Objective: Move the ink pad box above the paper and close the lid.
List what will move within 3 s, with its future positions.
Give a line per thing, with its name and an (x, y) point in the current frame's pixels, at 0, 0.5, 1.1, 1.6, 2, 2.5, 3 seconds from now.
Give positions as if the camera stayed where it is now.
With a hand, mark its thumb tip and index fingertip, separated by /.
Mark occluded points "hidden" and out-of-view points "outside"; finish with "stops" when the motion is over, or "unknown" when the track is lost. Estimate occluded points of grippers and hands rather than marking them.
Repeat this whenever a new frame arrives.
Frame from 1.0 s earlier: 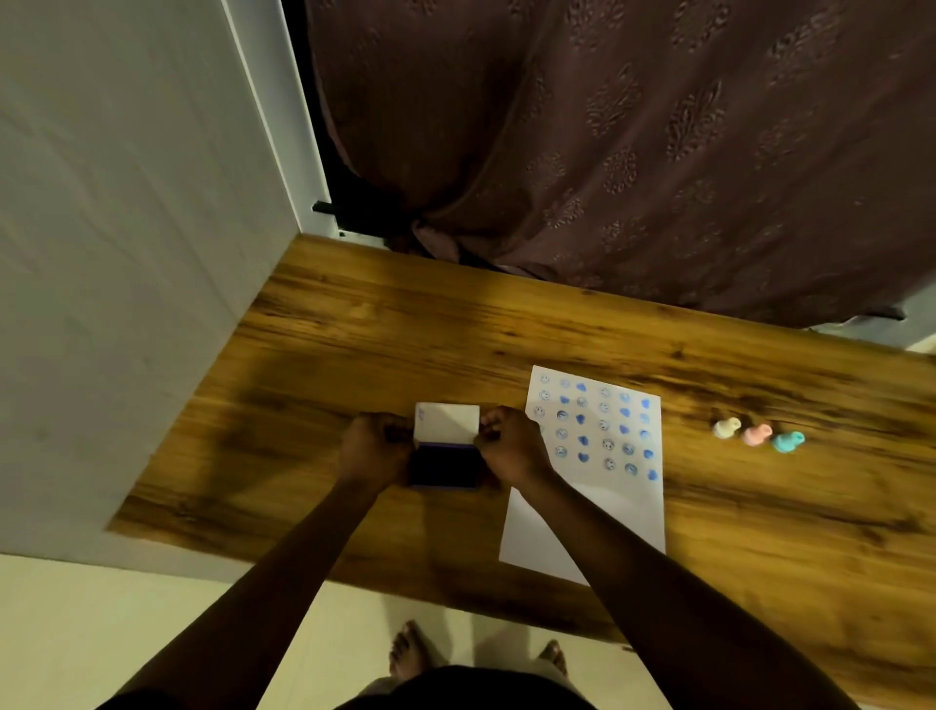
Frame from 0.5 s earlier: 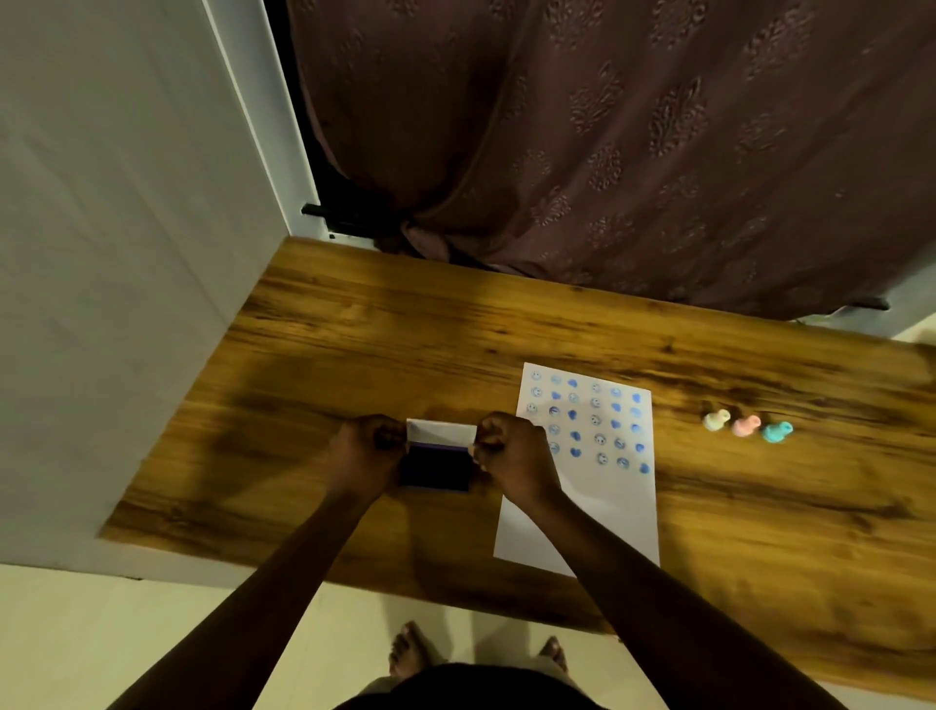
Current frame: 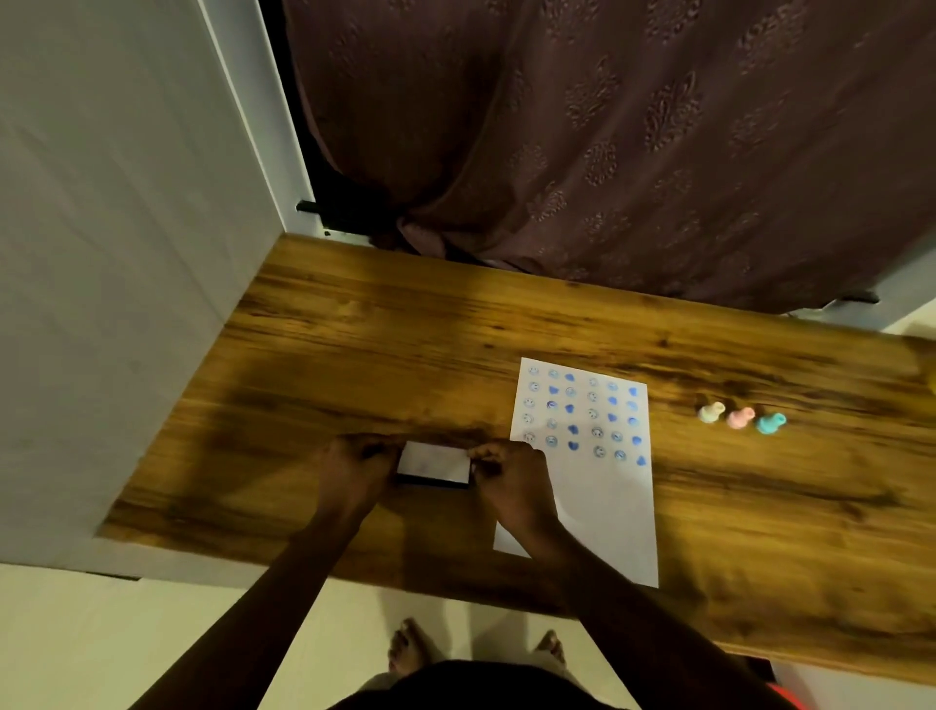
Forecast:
ink pad box with white lid: (434, 466) (435, 467) (480, 445) (660, 445) (744, 464) (746, 471) (759, 471)
left hand: (399, 443)/(407, 446) (405, 466)/(406, 449) (452, 444)/(449, 421) (633, 441)/(637, 408) (721, 460)/(712, 437) (724, 465)/(712, 445) (728, 431)/(714, 414)
right hand: (477, 464)/(469, 452) (464, 470)/(463, 453) (510, 451)/(515, 430) (692, 452)/(694, 436) (777, 472)/(774, 458) (781, 477)/(777, 465) (781, 454)/(784, 429)

